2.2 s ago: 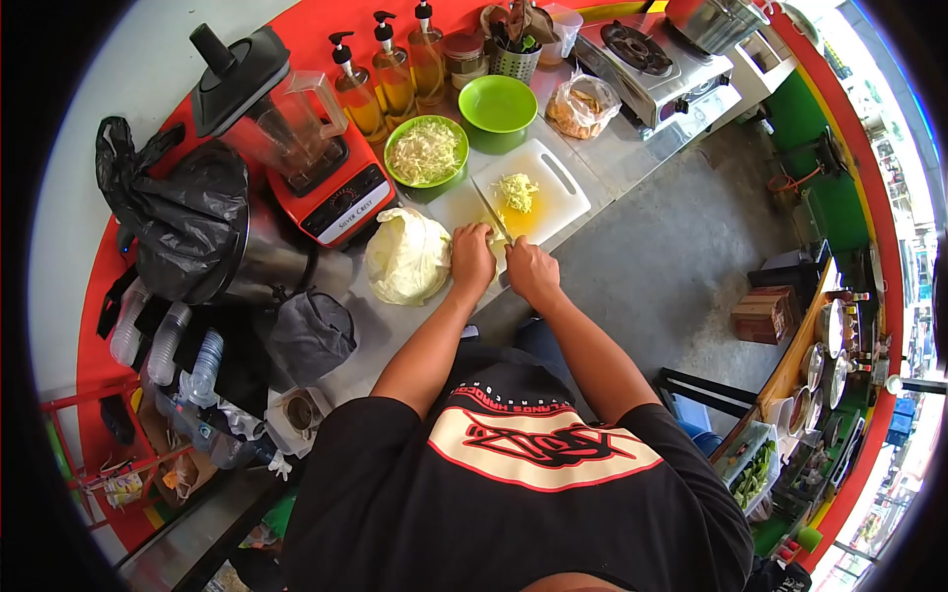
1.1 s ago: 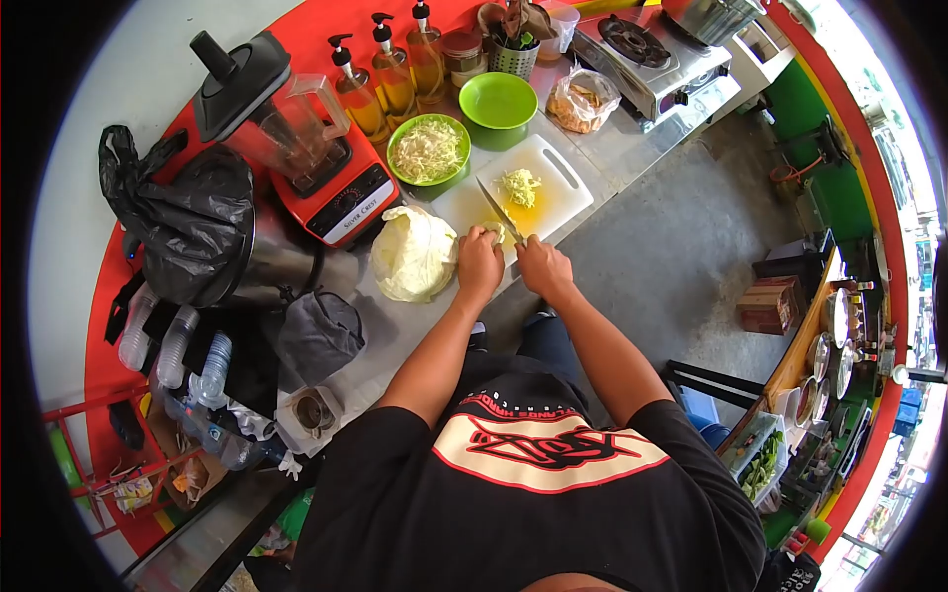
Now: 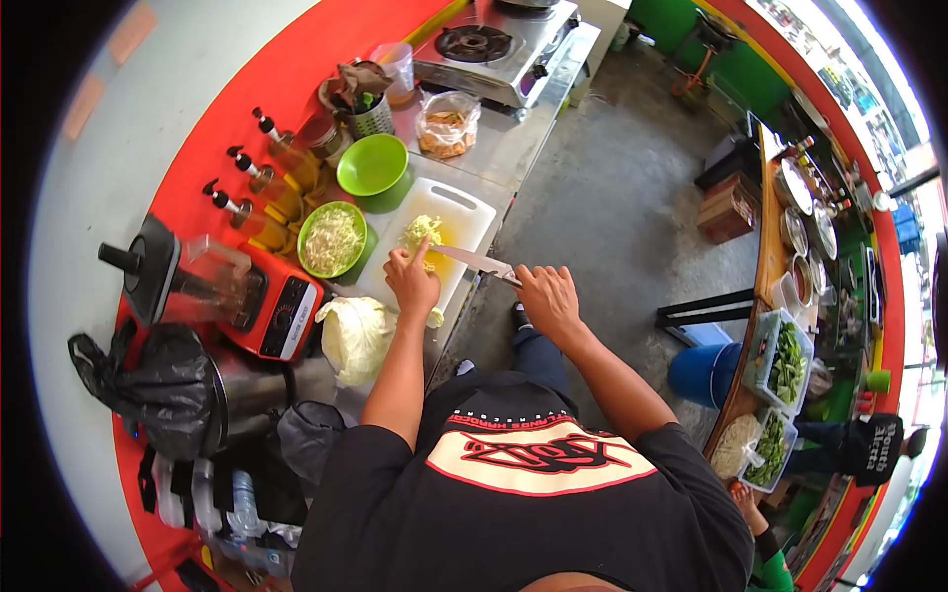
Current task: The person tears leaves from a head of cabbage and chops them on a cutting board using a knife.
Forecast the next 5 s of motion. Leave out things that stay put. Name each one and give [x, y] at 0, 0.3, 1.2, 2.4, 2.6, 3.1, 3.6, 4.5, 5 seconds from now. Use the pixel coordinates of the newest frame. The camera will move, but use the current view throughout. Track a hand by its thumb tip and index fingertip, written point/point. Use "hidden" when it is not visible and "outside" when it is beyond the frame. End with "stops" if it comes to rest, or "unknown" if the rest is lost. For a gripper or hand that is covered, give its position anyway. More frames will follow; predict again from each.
kitchen knife: [481, 263] [499, 276] [440, 291] [428, 280] [422, 277] stops
left hand: [427, 273]/[428, 238] [419, 271]/[412, 251] [422, 290]/[415, 281] [417, 294]/[417, 282] stops
right hand: [519, 288]/[525, 280] [510, 293]/[522, 291] [460, 312]/[474, 309] [450, 306]/[466, 303] [445, 299]/[460, 297] stops

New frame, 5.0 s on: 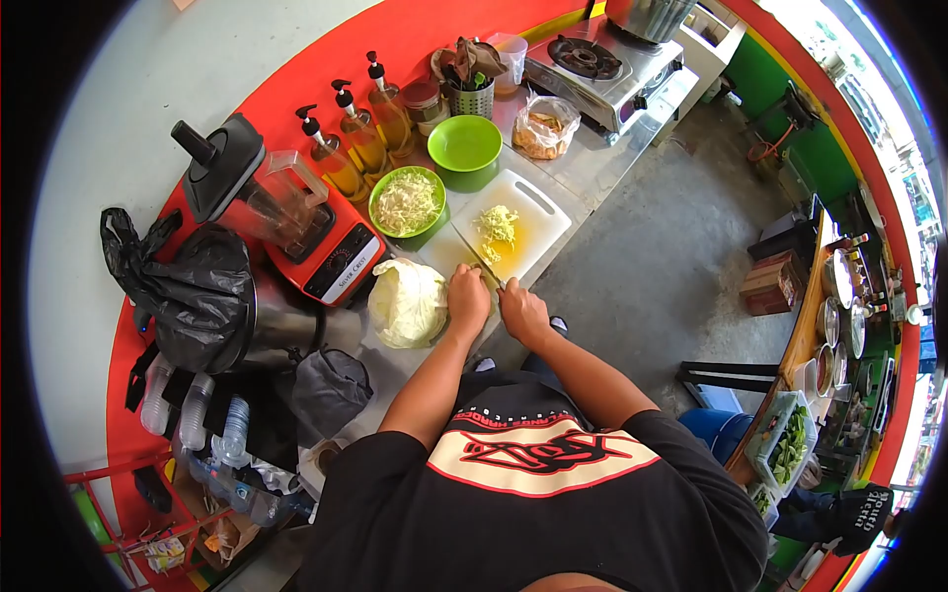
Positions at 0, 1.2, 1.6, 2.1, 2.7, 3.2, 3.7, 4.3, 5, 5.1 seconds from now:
kitchen knife: [484, 263] [483, 260] [486, 266] [516, 253] [499, 262] [486, 262] [477, 254] [485, 266] stops
right hand: [500, 292]/[513, 296] [495, 283]/[510, 286] [509, 290]/[524, 288] [541, 277]/[554, 276] [523, 281]/[536, 278] [508, 285]/[522, 285] [502, 280]/[517, 278] [505, 287]/[519, 285] stops

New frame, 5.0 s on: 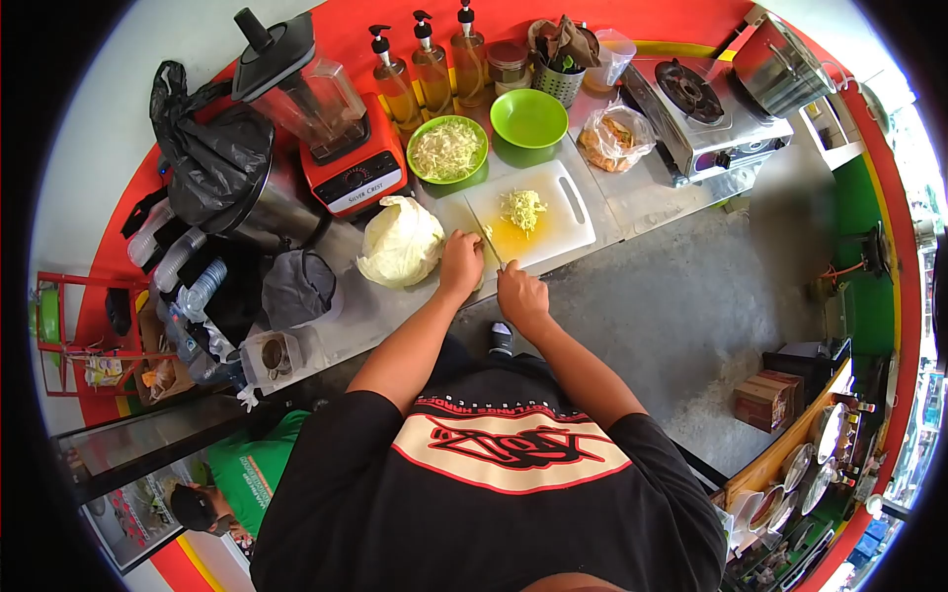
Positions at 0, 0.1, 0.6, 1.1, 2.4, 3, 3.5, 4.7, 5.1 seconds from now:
kitchen knife: [489, 241] [487, 240] [483, 229] [485, 235] [509, 253] [497, 230] [497, 236] stops
folded cabbage leaves: [484, 252] [484, 251] [484, 254] [483, 254] [496, 232] [494, 241] [488, 238] [489, 237] [487, 246]

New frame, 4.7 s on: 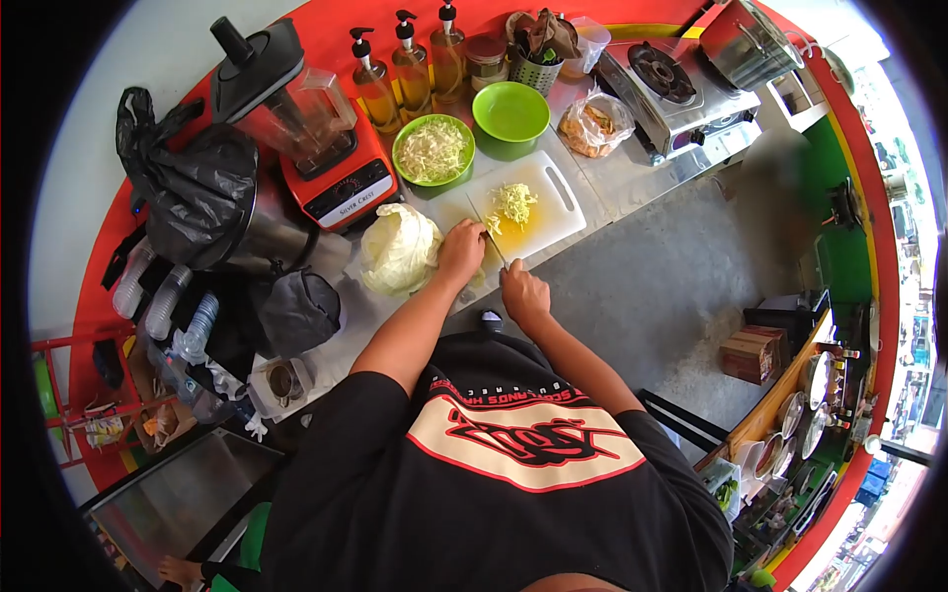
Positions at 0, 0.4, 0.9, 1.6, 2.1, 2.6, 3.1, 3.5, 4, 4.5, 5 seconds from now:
kitchen knife: [492, 241] [490, 237] [485, 231] [486, 236] [483, 226] [497, 249] [491, 234] [489, 238] [505, 218] [491, 231] [495, 234]
right hand: [502, 273]/[516, 277] [498, 273]/[513, 276] [498, 268]/[510, 273] [493, 271]/[508, 276] [493, 260]/[507, 265] [509, 285]/[523, 288] [505, 267]/[520, 268] [506, 270]/[520, 270] [520, 247]/[533, 249] [506, 258]/[519, 260] [512, 268]/[525, 269]

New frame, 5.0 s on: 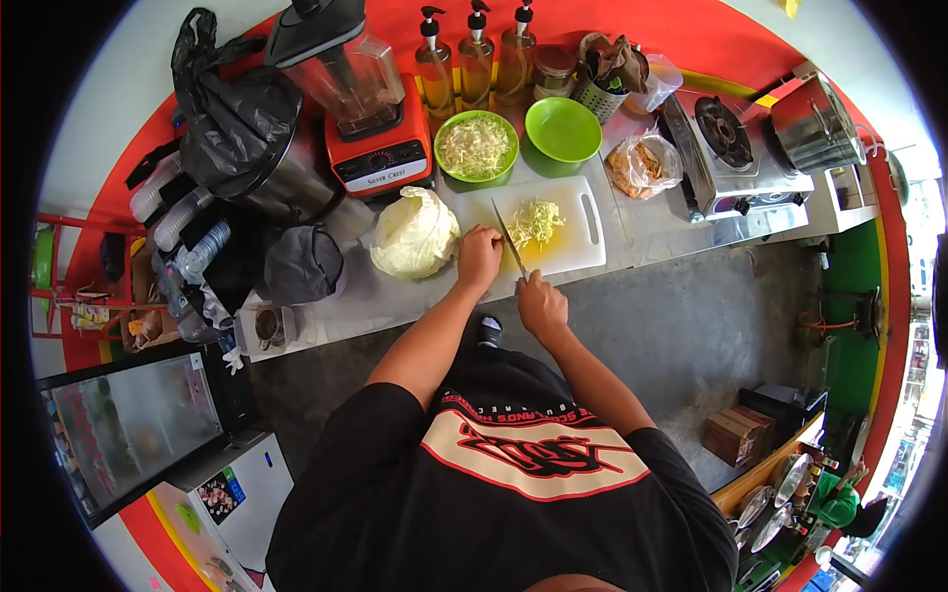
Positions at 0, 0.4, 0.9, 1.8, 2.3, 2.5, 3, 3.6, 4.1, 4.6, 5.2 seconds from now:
kitchen knife: [512, 246] [505, 234] [507, 238] [506, 238] [525, 245] [519, 241] [530, 250] [545, 244] [543, 248] [544, 251] [532, 250]
small cabbage leaf piece: [485, 282] [485, 282] [485, 282] [485, 282] [485, 274] [484, 271] [520, 273] [543, 264] [535, 258] stops
left hand: [499, 242]/[499, 241] [497, 241]/[498, 241] [493, 238]/[494, 233] [502, 245]/[501, 247] [497, 265]/[488, 251] [489, 275]/[474, 261] [516, 284]/[505, 269] [533, 265]/[525, 254] [524, 260]/[516, 257] [518, 261]/[514, 258] [516, 258]/[512, 258]
right hand: [520, 284]/[533, 288] [513, 268]/[528, 272] [524, 270]/[539, 270] [534, 261]/[545, 255] [554, 264]/[563, 255] [555, 261]/[563, 251] [563, 260]/[568, 250] [579, 248]/[580, 237] [567, 256]/[572, 245] [566, 258]/[571, 247] [558, 257]/[563, 249]

